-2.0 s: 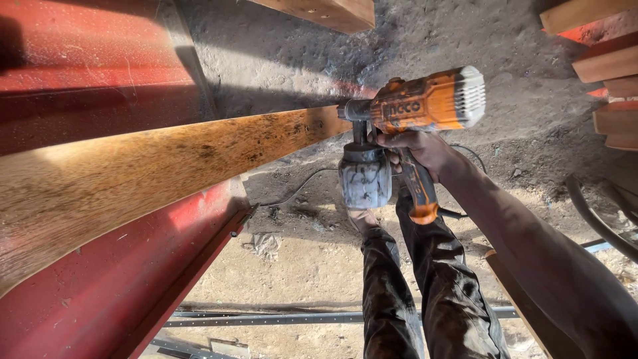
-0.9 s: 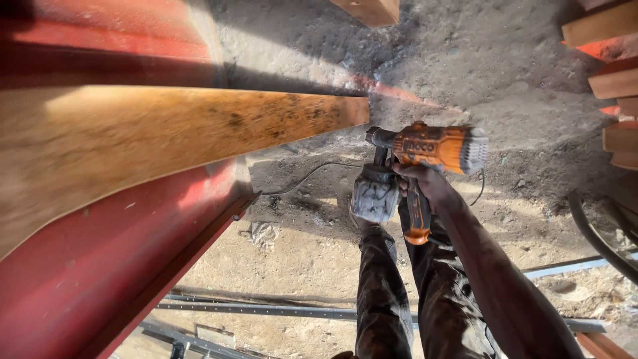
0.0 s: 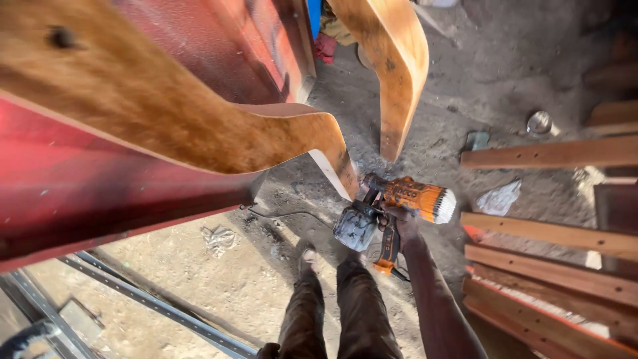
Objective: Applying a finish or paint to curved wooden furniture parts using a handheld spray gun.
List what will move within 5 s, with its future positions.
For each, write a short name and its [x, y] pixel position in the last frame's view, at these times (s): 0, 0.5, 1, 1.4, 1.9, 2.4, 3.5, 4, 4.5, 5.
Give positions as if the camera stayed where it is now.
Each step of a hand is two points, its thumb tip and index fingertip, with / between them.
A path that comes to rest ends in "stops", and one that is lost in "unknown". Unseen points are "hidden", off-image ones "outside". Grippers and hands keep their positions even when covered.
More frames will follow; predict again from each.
orange electric spray gun: [394, 209] [396, 176] [393, 207] [357, 235] [333, 337] [296, 358] hidden hidden hidden hidden
right hand: [385, 205]/[380, 198] [382, 179]/[384, 171] [373, 209]/[374, 208] [339, 230]/[349, 245] [273, 305]/[308, 358] [262, 358]/outside unknown

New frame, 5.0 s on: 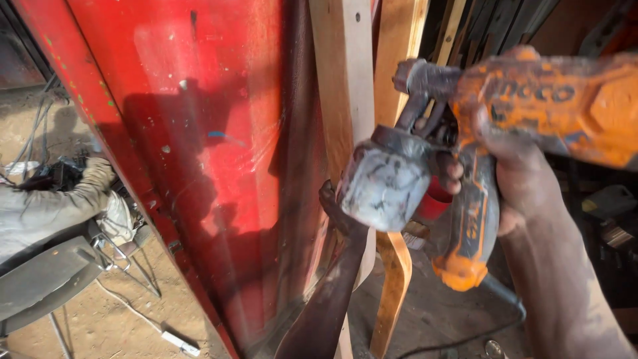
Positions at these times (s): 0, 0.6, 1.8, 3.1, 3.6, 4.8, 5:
orange electric spray gun: [483, 130] [453, 25] [441, 96] [448, 157] [462, 238] [449, 266] [444, 231]
long curved wooden furniture leg: [349, 135] [348, 149] [348, 204] [340, 202] stops
left hand: [374, 190]/[337, 190] [379, 194]/[328, 184] [347, 233]/[327, 219] [279, 351]/[270, 353] [310, 284]/[309, 275] [285, 349]/outside [274, 341]/[277, 349]
right hand: [476, 113]/[468, 109] outside [459, 62]/[432, 57] [472, 128]/[439, 125] [460, 228]/[448, 207] [436, 258]/[437, 262] [438, 227]/[430, 223]

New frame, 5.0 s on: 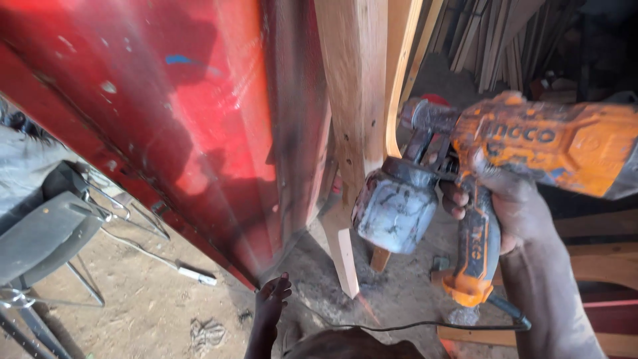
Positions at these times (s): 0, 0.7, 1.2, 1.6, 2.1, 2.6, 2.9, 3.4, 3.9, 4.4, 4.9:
orange electric spray gun: [478, 160] outside outside [497, 96] [454, 247] [467, 219] [452, 238] [460, 235] [440, 275] [462, 259] [449, 269]
left hand: [285, 275]/[288, 280] [276, 272]/[268, 288] [270, 272]/[275, 276] [276, 272]/[280, 276] [299, 276]/[296, 280] [316, 275]/[312, 280] [316, 288]/[311, 293] [322, 293]/[311, 286] [323, 310]/[312, 306] [330, 312]/[320, 308] [332, 329]/[327, 337]
right hand: [473, 156]/[460, 151] outside outside [507, 77]/[464, 94] [442, 229]/[446, 261] [461, 204]/[454, 240] [443, 223]/[439, 258] [444, 215]/[437, 253] [426, 263]/[426, 289] [446, 246]/[446, 273] [439, 257]/[440, 273]

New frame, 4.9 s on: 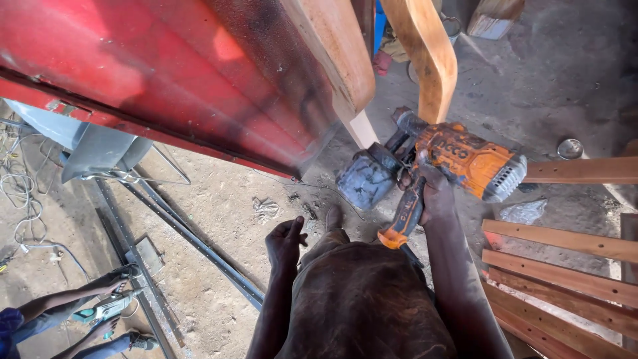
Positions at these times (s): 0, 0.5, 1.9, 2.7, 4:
orange electric spray gun: [429, 166] [421, 177] [396, 166] [397, 164] [394, 185]
left hand: [303, 218]/[302, 224] [306, 242]/[307, 250] [280, 256]/[277, 261] [280, 253]/[278, 258] [290, 256]/[287, 261]
right hand: [419, 151]/[418, 170] [404, 173]/[411, 169] [384, 161]/[390, 162] [383, 161]/[390, 160] [380, 181]/[382, 182]

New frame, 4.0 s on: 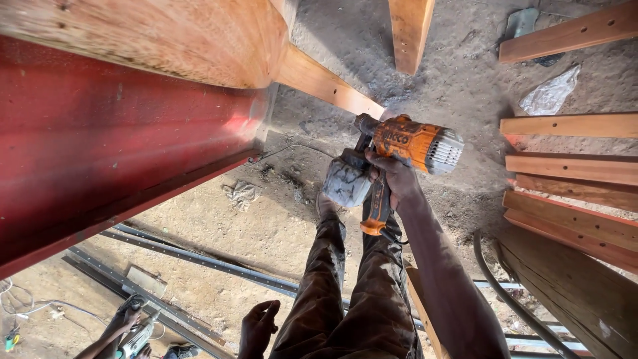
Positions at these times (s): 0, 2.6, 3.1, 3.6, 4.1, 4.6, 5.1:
orange electric spray gun: [391, 155] [408, 129] [418, 123] [432, 104] [422, 83] [461, 61] hidden
right hand: [367, 156]/[371, 156] [398, 121]/[401, 122] [405, 119]/[405, 122] [416, 111]/[416, 111] [403, 102]/[400, 94] [419, 96]/[422, 83] outside

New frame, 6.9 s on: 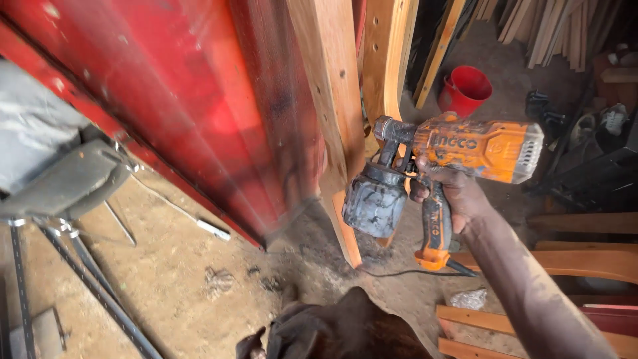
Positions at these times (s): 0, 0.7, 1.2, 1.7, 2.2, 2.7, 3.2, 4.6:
orange electric spray gun: [434, 160] outside outside [391, 128] [396, 214] [404, 186] [416, 177] [416, 144]
long curved wooden furniture leg: [337, 110] [337, 110] [337, 110] [318, 87] [334, 105] [341, 115] [342, 106] [342, 106]
right hand: [417, 164]/[421, 158] outside outside [377, 127]/[395, 105] [379, 198]/[379, 214] [390, 172]/[399, 201] [401, 163]/[407, 180] [403, 134]/[402, 136]

